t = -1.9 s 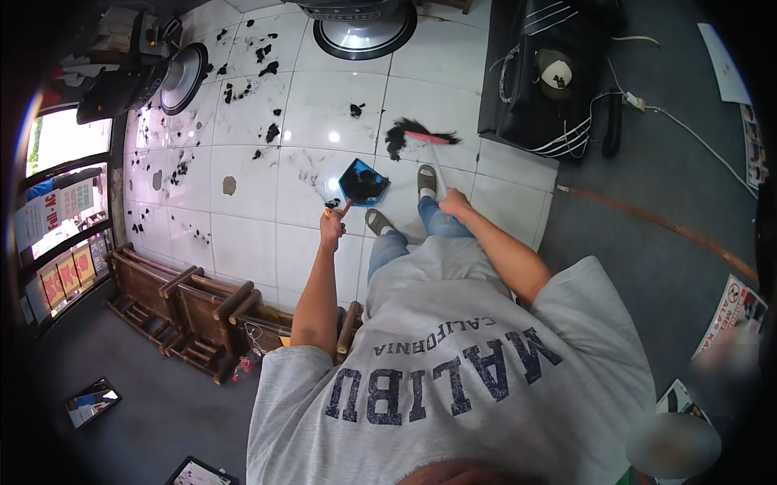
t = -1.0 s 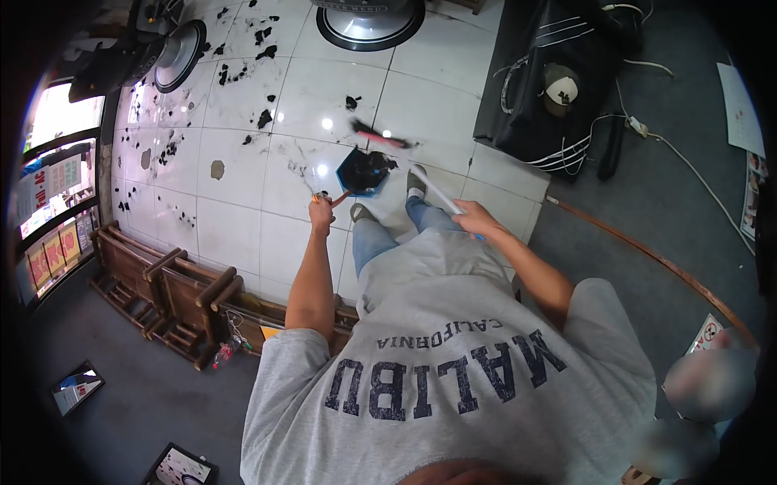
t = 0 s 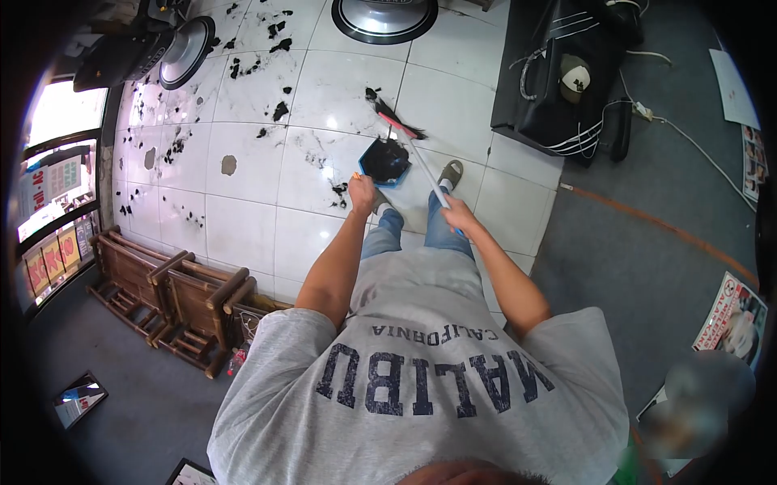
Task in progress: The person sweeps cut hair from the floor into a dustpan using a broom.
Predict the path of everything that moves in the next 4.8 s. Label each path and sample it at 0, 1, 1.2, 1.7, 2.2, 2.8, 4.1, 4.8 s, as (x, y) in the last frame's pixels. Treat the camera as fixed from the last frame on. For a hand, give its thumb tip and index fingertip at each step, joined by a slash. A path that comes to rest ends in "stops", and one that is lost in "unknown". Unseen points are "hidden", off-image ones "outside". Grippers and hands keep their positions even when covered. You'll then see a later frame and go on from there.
broom with red head, black bristles and white handle: (401, 129) (403, 147) (386, 130) (368, 141) (362, 140) (451, 107) (416, 49) (358, 114)
blue dustpan with orange handle: (384, 164) (368, 158) (365, 157) (361, 160) (352, 163) (356, 160) (361, 139) (346, 149)
left hand: (366, 176)/(369, 184) (344, 164)/(346, 170) (341, 162)/(342, 169) (334, 167)/(336, 176) (321, 175)/(324, 179) (321, 178)/(320, 178) (316, 182)/(308, 191) (326, 175)/(316, 179)
right hand: (440, 212)/(440, 196) (411, 208)/(411, 207) (425, 213)/(424, 204) (425, 229)/(423, 216) (399, 207)/(402, 196) (476, 188)/(476, 177) (462, 99)/(459, 101) (410, 181)/(411, 167)

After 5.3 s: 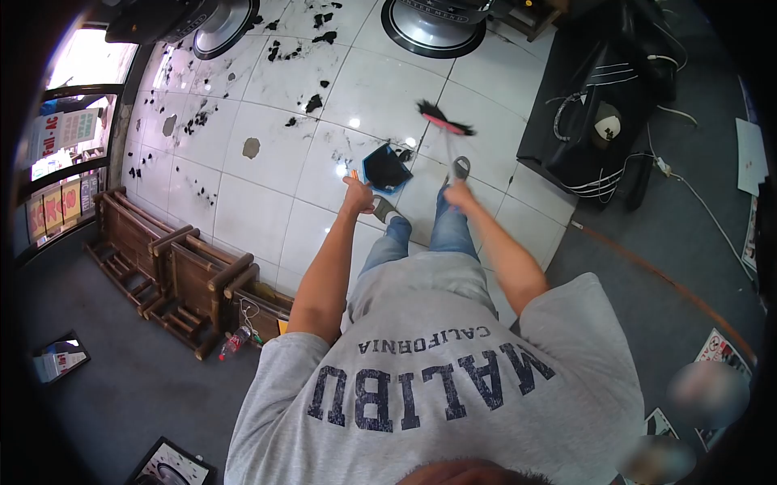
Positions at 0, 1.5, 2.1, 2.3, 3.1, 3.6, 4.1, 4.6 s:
broom with red head, black bristles and white handle: (446, 126) (383, 157) (439, 159) (392, 167) (471, 233) (393, 223) (386, 298) (296, 220)
blue dustpan with orange handle: (385, 170) (379, 177) (366, 188) (354, 195) (352, 226) (320, 236) (267, 246) (252, 248)
left hand: (366, 185)/(361, 184) (369, 188)/(364, 190) (332, 211)/(335, 218) (319, 224)/(325, 233) (298, 265)/(310, 268) (269, 265)/(279, 269) (236, 264)/(246, 270) (226, 271)/(236, 276)
right hand: (451, 193)/(450, 185) (437, 240)/(438, 227) (429, 211)/(429, 210) (405, 220)/(405, 218) (435, 249)/(436, 250) (405, 285)/(406, 286) (386, 298)/(386, 302) (316, 214)/(321, 219)

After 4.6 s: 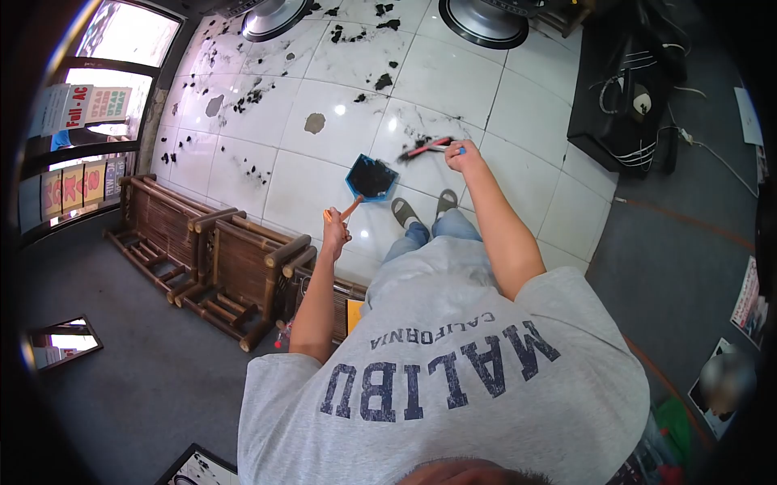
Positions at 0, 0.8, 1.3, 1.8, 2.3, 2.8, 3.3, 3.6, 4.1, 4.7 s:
broom with red head, black bristles and white handle: (429, 148) (530, 129) (446, 100) (426, 101) (466, 101) (407, 111) (383, 110) (429, 103) (392, 92) (395, 103)
blue dustpan with orange handle: (370, 179) (412, 134) (399, 126) (397, 125) (398, 126) (386, 128) (377, 130) (380, 130) (371, 131) (361, 130)
left hand: (333, 207)/(342, 215) (363, 146)/(369, 158) (367, 130)/(371, 140) (367, 133)/(372, 143) (362, 132)/(368, 146) (362, 128)/(365, 140) (356, 131)/(362, 143) (353, 135)/(357, 145) (343, 132)/(350, 143) (330, 137)/(338, 151)
right hand: (452, 141)/(459, 146) (523, 163)/(526, 166) (483, 160)/(480, 162) (452, 164)/(453, 154) (496, 174)/(495, 167) (460, 180)/(456, 174) (425, 174)/(421, 170) (458, 176)/(458, 169) (424, 167)/(423, 163) (447, 190)/(448, 182)

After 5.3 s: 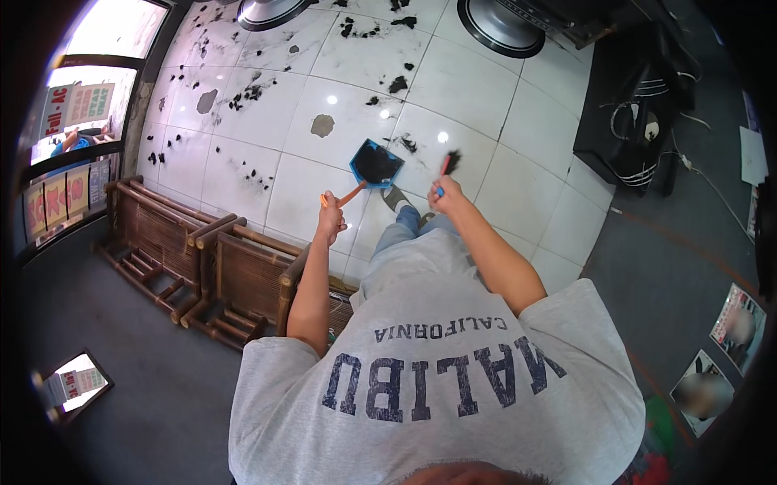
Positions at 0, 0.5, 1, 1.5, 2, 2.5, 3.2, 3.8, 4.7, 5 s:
broom with red head, black bristles and white handle: (447, 166) (413, 134) (388, 152) (427, 86) (469, 75) (427, 84) (422, 48) (426, 43) (416, 28) (399, 54)
blue dustpan with orange handle: (375, 165) (342, 180) (332, 195) (359, 157) (394, 113) (382, 116) (378, 110) (388, 91) (390, 79) (385, 82)
left hand: (329, 191)/(340, 203) (299, 207)/(313, 215) (287, 236)/(302, 239) (313, 188)/(328, 195) (354, 133)/(363, 145) (359, 117)/(365, 128) (345, 113)/(355, 124) (351, 97)/(362, 108) stops
right hand: (435, 182)/(439, 182) (459, 196)/(461, 198) (436, 151)/(445, 148) (503, 131)/(500, 133) (482, 129)/(483, 132) (479, 150)/(475, 143) (467, 103)/(466, 101) (498, 90)/(491, 88) (478, 78)/(473, 75) (479, 91)/(471, 86)

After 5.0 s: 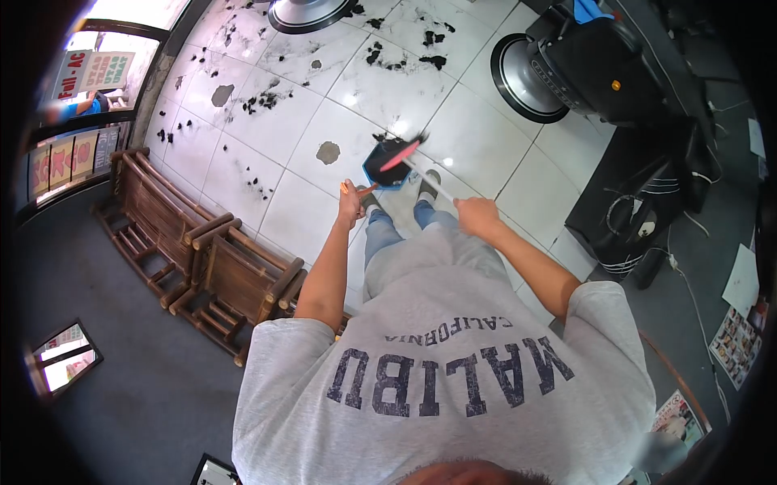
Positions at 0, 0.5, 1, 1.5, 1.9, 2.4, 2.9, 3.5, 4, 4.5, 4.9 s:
broom with red head, black bristles and white handle: (402, 156) (392, 165) (394, 160) (367, 155) (346, 136) (312, 132) (293, 158) (315, 156) (323, 143) (297, 151) (282, 164)
blue dustpan with orange handle: (385, 169) (367, 167) (346, 167) (338, 170) (327, 174) (312, 177) (302, 181) (299, 185) stops
left hand: (349, 178)/(360, 190) (337, 183)/(343, 191) (317, 173)/(325, 184) (308, 174)/(316, 182) (295, 181)/(304, 190) (275, 181)/(286, 192) (273, 185)/(280, 193) (271, 189)/(279, 194) (267, 191)/(278, 197) (273, 184)/(281, 190) (268, 188)/(278, 196)
right hand: (466, 218)/(461, 206) (446, 231)/(444, 217) (447, 229)/(446, 214) (403, 218)/(405, 211) (394, 205)/(392, 193) (377, 216)/(379, 199) (360, 227)/(358, 213) (364, 223)/(366, 207) (366, 220)/(371, 202) (354, 221)/(357, 207) (353, 229)/(354, 213)

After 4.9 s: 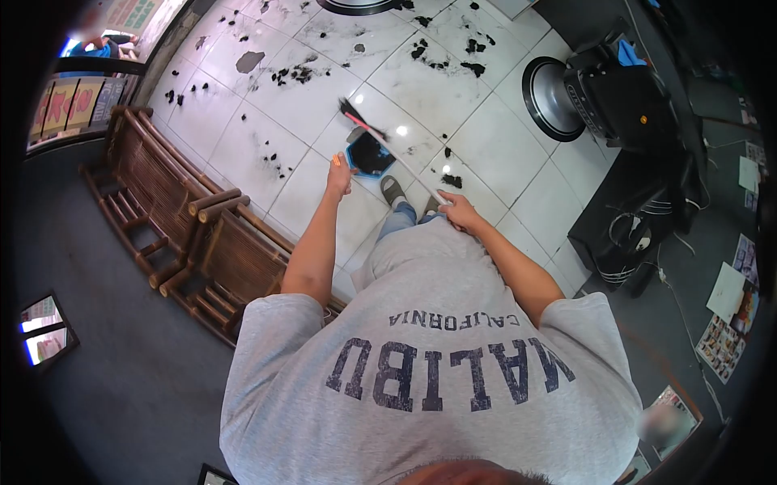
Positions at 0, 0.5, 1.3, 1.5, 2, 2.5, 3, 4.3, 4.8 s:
broom with red head, black bristles and white handle: (367, 129) (376, 125) (439, 109) (436, 118) (419, 103) (377, 107) (362, 147) (418, 124) (345, 139)
blue dustpan with orange handle: (369, 155) (373, 154) (382, 155) (384, 156) (373, 150) (330, 166) (308, 169) (328, 168) (329, 168)
left hand: (340, 152)/(346, 164) (342, 152)/(348, 163) (339, 175)/(348, 187) (339, 176)/(348, 188) (325, 177)/(335, 188) (296, 177)/(305, 189) (278, 183)/(286, 188) (296, 172)/(302, 177) (298, 169)/(302, 174)
right hand: (440, 207)/(437, 193) (436, 194)/(434, 182) (490, 188)/(486, 175) (465, 176)/(460, 167) (463, 172)/(458, 160) (412, 185)/(411, 175) (391, 206)/(394, 206) (422, 184)/(423, 181) (389, 222)/(391, 207)

